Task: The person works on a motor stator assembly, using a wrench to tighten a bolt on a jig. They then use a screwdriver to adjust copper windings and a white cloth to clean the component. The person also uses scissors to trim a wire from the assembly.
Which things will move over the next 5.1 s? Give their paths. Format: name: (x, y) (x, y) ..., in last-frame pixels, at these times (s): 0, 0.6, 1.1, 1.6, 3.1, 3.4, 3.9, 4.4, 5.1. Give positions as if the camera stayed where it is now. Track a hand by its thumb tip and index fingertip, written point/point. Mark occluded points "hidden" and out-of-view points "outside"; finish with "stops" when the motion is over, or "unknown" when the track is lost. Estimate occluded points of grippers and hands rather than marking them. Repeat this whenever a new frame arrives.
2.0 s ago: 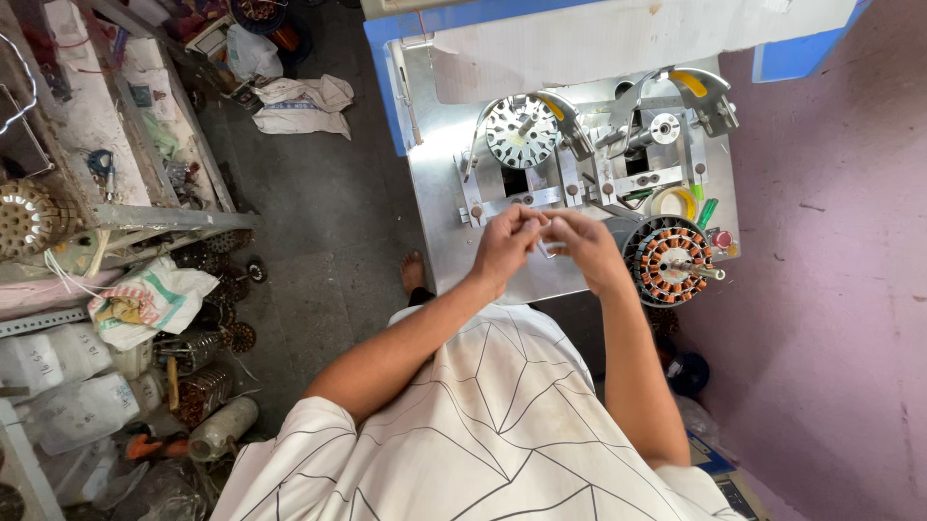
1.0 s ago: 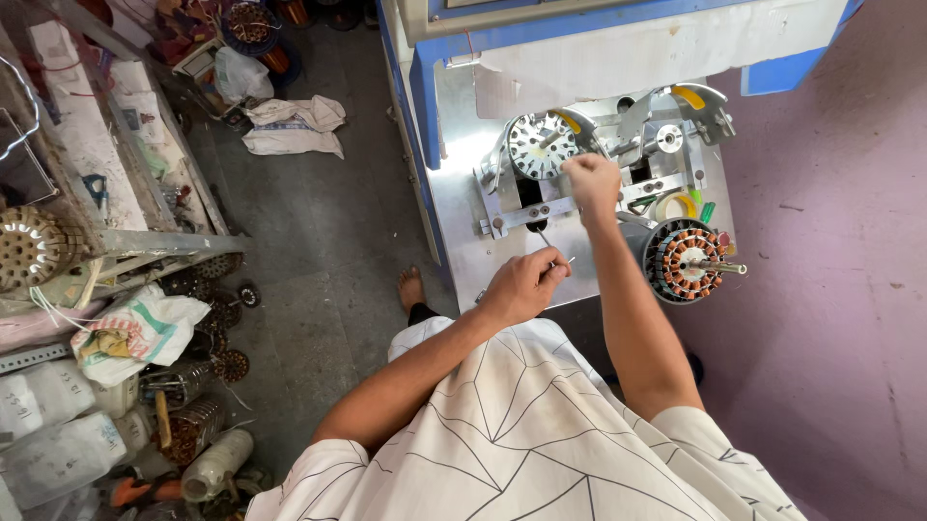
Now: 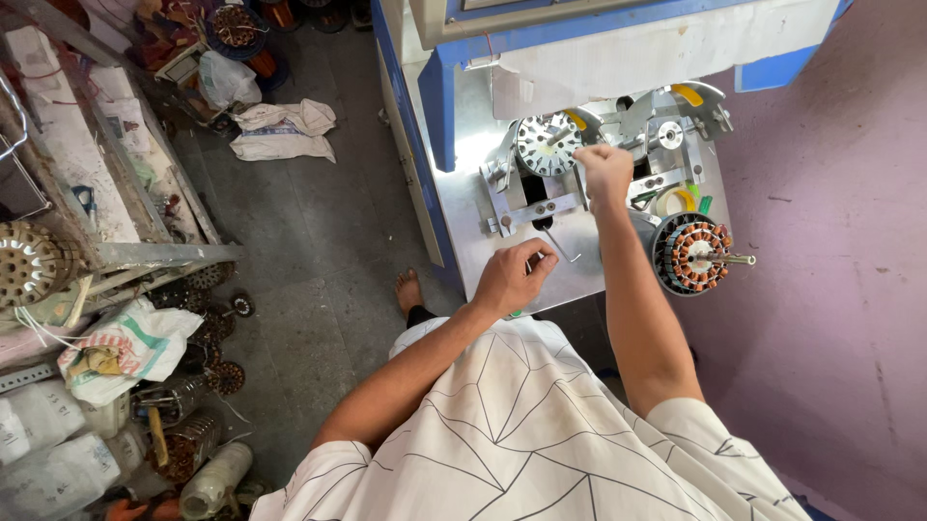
metal hex key: (561, 247) (561, 247) (561, 247) (561, 247) (536, 256) (528, 266) (525, 218) (527, 204) (530, 196)
left hand: (554, 260)/(552, 262) (507, 305)/(503, 292) (469, 305)/(468, 289) (458, 304)/(451, 288) (531, 241)/(525, 232) (529, 236)/(519, 226) (510, 181)/(507, 180) (506, 180)/(509, 179) (501, 181)/(504, 179)
right hand: (577, 146)/(576, 149) (549, 167)/(548, 165) (526, 156)/(527, 154) (515, 140)/(519, 144) (540, 267)/(550, 262) (534, 273)/(533, 279) (522, 219)/(525, 213) (522, 209)/(524, 202) (531, 205)/(531, 204)

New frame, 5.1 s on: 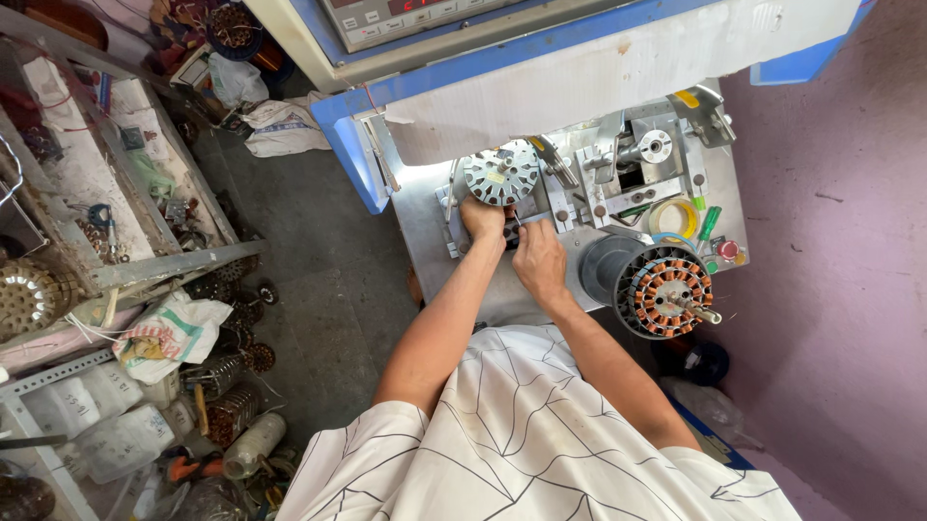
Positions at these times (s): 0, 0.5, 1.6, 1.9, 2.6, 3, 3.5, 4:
metal hex key: (517, 223) (519, 227) (533, 249) (516, 281) (435, 231) (422, 225) stops
copper-wound stator with shaft: (668, 292) (668, 292) (668, 292) (668, 292) (668, 292) (668, 292) (634, 275) (640, 276)
left hand: (497, 193)/(500, 191) (499, 190)/(503, 192) (519, 213)/(518, 214) (516, 276)/(512, 268) (429, 211)/(424, 211) (441, 255)/(439, 248) (641, 311)/(653, 276) (663, 302)/(669, 285)
right hand: (522, 228)/(523, 227) (519, 232)/(522, 229) (529, 263)/(533, 264) (510, 318)/(516, 316) (505, 338)/(508, 336) (608, 333)/(610, 328) (678, 304)/(684, 274) (718, 328)/(725, 320)

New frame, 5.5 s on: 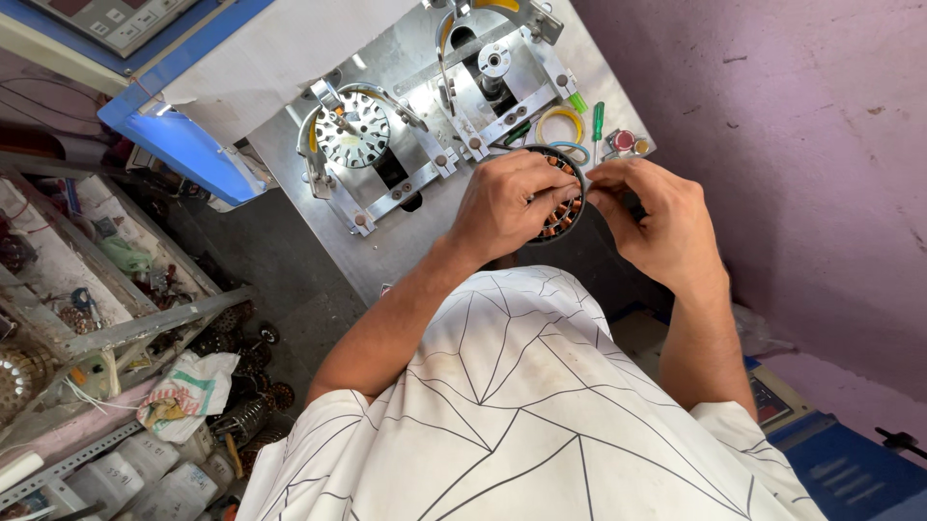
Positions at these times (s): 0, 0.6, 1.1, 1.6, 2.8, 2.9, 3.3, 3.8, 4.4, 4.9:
left hand: (575, 189)/(571, 179) (604, 176)/(604, 153) (566, 193)/(564, 179) (578, 178)/(582, 168) (419, 291)/(409, 287) (417, 291)/(409, 283) (415, 292)/(403, 277) (414, 290)/(403, 274) (420, 289)/(407, 280) (421, 288)/(407, 280)
right hand: (592, 193)/(595, 173) (589, 180)/(589, 167) (560, 201)/(553, 188) (598, 210)/(662, 98) (583, 145)/(561, 133) (586, 141)/(562, 132) (578, 145)/(558, 135) (564, 155)/(542, 140) (555, 172)/(552, 166) (557, 175)/(552, 170)

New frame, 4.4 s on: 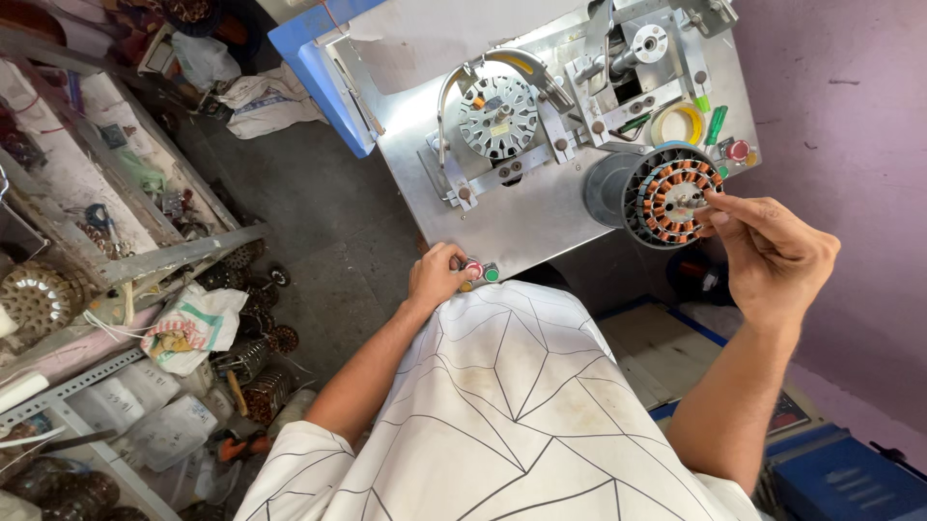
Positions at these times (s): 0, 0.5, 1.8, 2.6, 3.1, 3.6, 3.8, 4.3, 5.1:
copper-wound stator with shaft: (676, 198) (676, 198) (676, 198) (676, 198) (676, 198) (671, 197) (685, 179) (634, 211) (692, 230)
gray cylindrical plastic stand: (610, 190) (610, 190) (610, 190) (610, 190) (610, 190) (631, 194) (639, 205) (657, 233) (650, 193)
left hand: (475, 275)/(462, 263) (478, 274)/(462, 263) (473, 276)/(464, 254) (477, 273)/(465, 254) (478, 275)/(465, 255) (662, 247)/(650, 165) (695, 219)/(712, 147) (629, 247)/(649, 205) (671, 242)/(674, 231)
right hand: (714, 204)/(715, 198) (711, 207)/(711, 201) (733, 194)/(730, 190) (744, 195)/(743, 188) (762, 200)/(762, 192) (718, 236)/(710, 221) (730, 265)/(726, 248) (721, 225)/(733, 174) (742, 296)/(740, 164)

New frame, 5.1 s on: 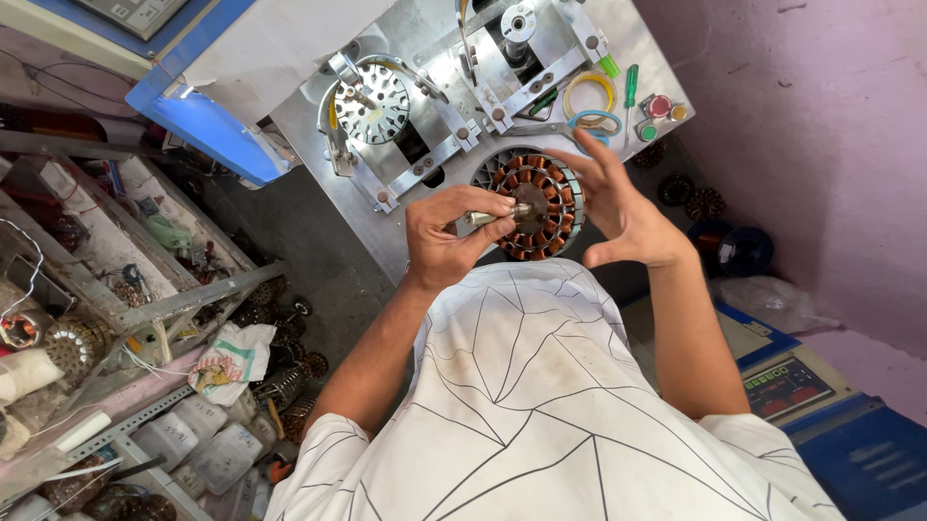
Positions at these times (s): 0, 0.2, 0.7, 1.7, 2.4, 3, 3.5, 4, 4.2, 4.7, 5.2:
copper-wound stator with shaft: (536, 207) (545, 208) (527, 205) (507, 190) (525, 180) (526, 182) (522, 211) (533, 190) (544, 187) (548, 197) (541, 191)
left hand: (512, 223)/(505, 212) (516, 230)/(509, 219) (418, 209)/(410, 191) (429, 206)/(427, 203) (504, 191)/(509, 188) (499, 183)/(502, 180) (541, 179)/(526, 146) (537, 199)/(535, 183) (557, 199)/(570, 160) (561, 168)/(562, 162) (540, 184)/(537, 179)
right hand: (587, 264)/(579, 133) (574, 274)/(534, 138) (520, 255)/(527, 172) (512, 228)/(517, 189) (537, 210)/(540, 208) (555, 175)/(560, 173) (575, 183)/(572, 177) (603, 180)/(614, 168) (608, 177)/(621, 167) stops

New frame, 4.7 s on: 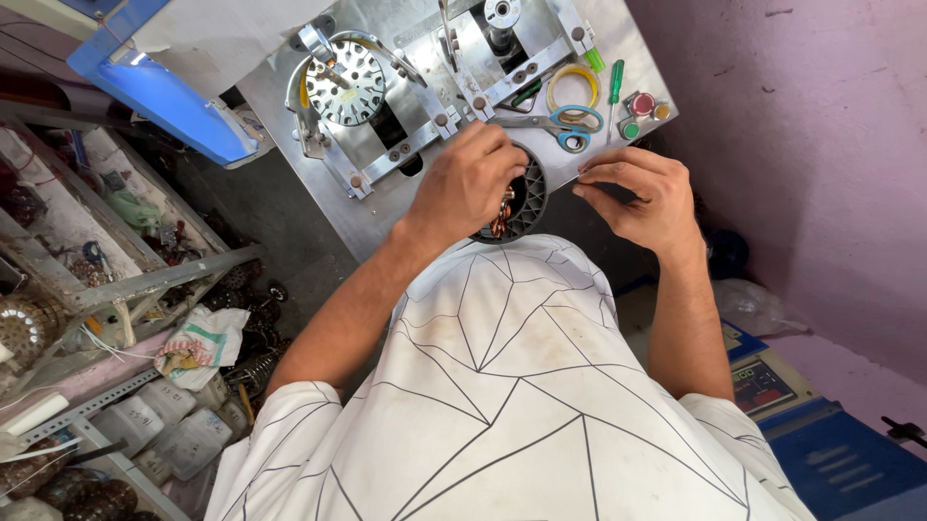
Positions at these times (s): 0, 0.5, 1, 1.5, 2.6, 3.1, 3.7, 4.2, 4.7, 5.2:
copper-wound stator with shaft: (503, 203) (496, 196) (501, 196) (501, 195) (490, 193) (487, 191) (489, 192) (492, 196) stops
left hand: (518, 172)/(519, 166) (497, 188)/(494, 183) (501, 207)/(503, 199) (502, 207)/(500, 200) (492, 219)/(490, 209) (492, 213)/(489, 208) (495, 215)/(495, 208) stops
right hand: (576, 192)/(586, 178) (575, 185)/(587, 173) (574, 170)/(588, 159) (536, 224)/(509, 201) (512, 207)/(513, 198) (511, 209)/(514, 201) (515, 202)/(519, 192) (517, 226)/(519, 217) (524, 209)/(530, 200) (519, 229)/(521, 220)

